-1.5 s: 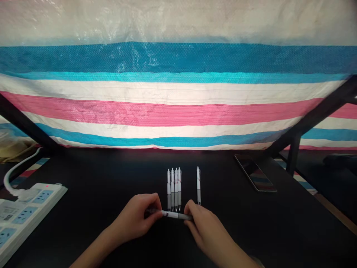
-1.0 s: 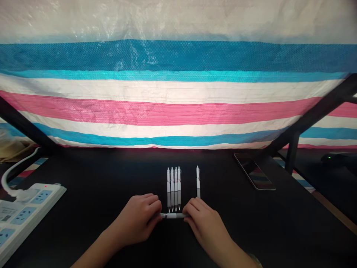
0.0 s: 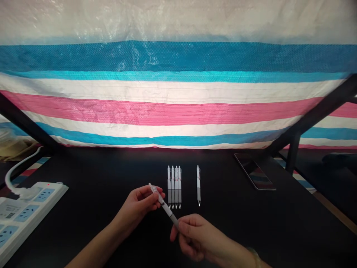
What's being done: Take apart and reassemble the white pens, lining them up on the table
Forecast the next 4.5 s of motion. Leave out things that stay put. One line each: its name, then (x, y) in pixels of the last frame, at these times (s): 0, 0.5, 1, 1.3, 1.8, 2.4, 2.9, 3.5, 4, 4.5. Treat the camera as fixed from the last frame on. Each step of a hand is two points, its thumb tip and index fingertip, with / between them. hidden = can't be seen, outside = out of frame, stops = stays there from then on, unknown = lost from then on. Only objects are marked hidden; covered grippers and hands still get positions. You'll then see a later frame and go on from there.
white pen with gray grip: (166, 208) (164, 204) (164, 211) (164, 211) (164, 211) (163, 209) (156, 199) (155, 198) (166, 213) (167, 213)
left hand: (161, 192)/(162, 191) (158, 190)/(158, 190) (157, 189)/(158, 190) (156, 190)/(157, 190) (156, 189)/(157, 190) (156, 187)/(157, 189) (146, 179)/(149, 180) (144, 178)/(147, 179) (160, 192)/(160, 194) (160, 192)/(162, 194)
right hand: (176, 220)/(172, 239) (177, 214)/(173, 226) (174, 227)/(171, 236) (175, 222)/(170, 232) (174, 222)/(172, 231) (175, 240)/(180, 230) (176, 242)/(180, 231) (177, 242)/(180, 231) (174, 242)/(180, 231) (175, 218)/(172, 231)

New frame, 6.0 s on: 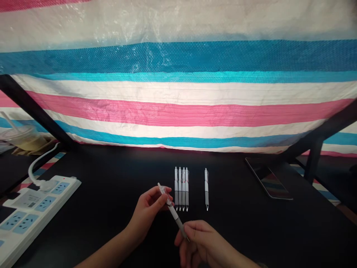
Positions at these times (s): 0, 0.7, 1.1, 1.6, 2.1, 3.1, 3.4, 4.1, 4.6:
white pen with gray grip: (173, 212) (170, 216) (169, 212) (169, 210) (167, 209) (175, 188) (175, 188) (172, 188) (176, 190)
left hand: (168, 193)/(170, 190) (168, 190)/(164, 183) (167, 187)/(162, 178) (165, 186)/(160, 179) (164, 184)/(160, 177) (175, 176)/(174, 170) (174, 194)/(175, 186) (168, 193)/(175, 188) (174, 206)/(183, 201)
right hand: (183, 221)/(178, 242) (186, 223)/(172, 234) (187, 222)/(173, 234) (187, 221)/(173, 230) (187, 222)/(173, 229) (187, 234)/(178, 235) (195, 211)/(194, 217) (204, 195)/(207, 204) (210, 192)/(218, 203)

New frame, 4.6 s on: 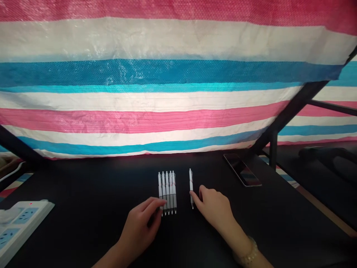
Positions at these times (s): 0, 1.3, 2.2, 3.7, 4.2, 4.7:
white pen with gray grip: (191, 188) (157, 225) (156, 228) (155, 225) stops
left hand: (160, 210)/(168, 204) (147, 209)/(150, 232) (146, 210)/(142, 241) unknown
right hand: (194, 191)/(201, 200) (170, 221)/(177, 246) (173, 218)/(180, 246) (187, 221)/(189, 221) (192, 216)/(194, 217) (194, 214)/(195, 215)

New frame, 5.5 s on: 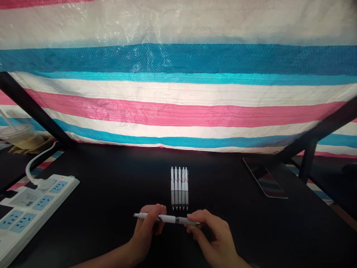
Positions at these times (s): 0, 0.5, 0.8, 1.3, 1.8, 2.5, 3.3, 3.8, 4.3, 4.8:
white pen with gray grip: (168, 219) (167, 225) (167, 219) (167, 218) (168, 218) (175, 201) (169, 210) (168, 209) stops
left hand: (158, 203)/(156, 230) (158, 206)/(154, 236) (157, 204)/(154, 230) (157, 202)/(155, 230) (158, 201)/(156, 228) (172, 199)/(169, 202) (170, 195)/(167, 178) (169, 193)/(166, 177) stops
right hand: (191, 223)/(187, 221) (189, 228)/(187, 242) (189, 226)/(187, 227) (188, 223)/(185, 232) (188, 223)/(184, 231) (183, 219)/(184, 232) (178, 230)/(174, 235) stops

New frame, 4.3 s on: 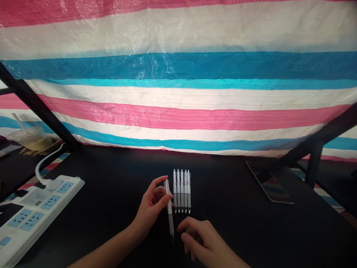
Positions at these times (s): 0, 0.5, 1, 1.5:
white pen with gray grip: (170, 209) (170, 208) (170, 209) (172, 191)
left hand: (171, 194)/(167, 178) (171, 194)/(168, 178) (171, 192)/(168, 178) (174, 177)/(170, 165)

